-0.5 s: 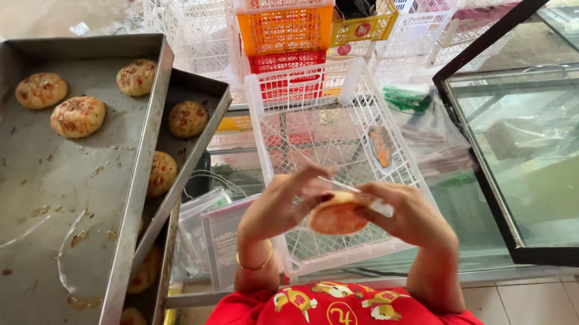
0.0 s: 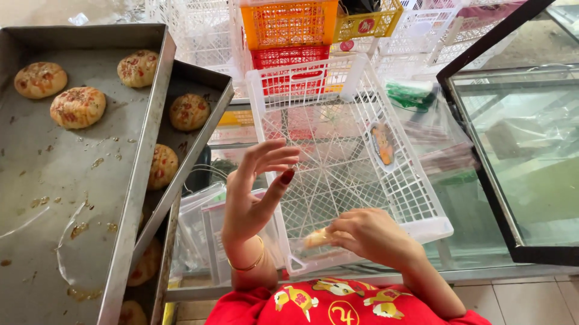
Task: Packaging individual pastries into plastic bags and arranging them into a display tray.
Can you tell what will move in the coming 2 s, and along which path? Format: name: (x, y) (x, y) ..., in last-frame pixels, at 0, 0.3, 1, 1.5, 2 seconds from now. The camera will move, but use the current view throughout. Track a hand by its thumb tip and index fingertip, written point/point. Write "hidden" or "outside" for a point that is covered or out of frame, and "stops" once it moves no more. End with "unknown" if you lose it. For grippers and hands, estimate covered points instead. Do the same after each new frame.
round pastry in clear plastic bag: (319, 238) (324, 242) (337, 236) (363, 230) (344, 237)
thin clear plastic seal strip: (384, 198) (407, 207) (454, 227) (474, 217) (474, 217)
left hand: (290, 171)/(280, 139) (292, 171)/(289, 144) (284, 146)/(277, 123) (293, 126)/(263, 96) (322, 155)/(299, 109)
right hand: (330, 240)/(331, 236) (343, 247)/(335, 236) (470, 223)/(472, 200) (366, 237)/(352, 218) (351, 245)/(337, 229)

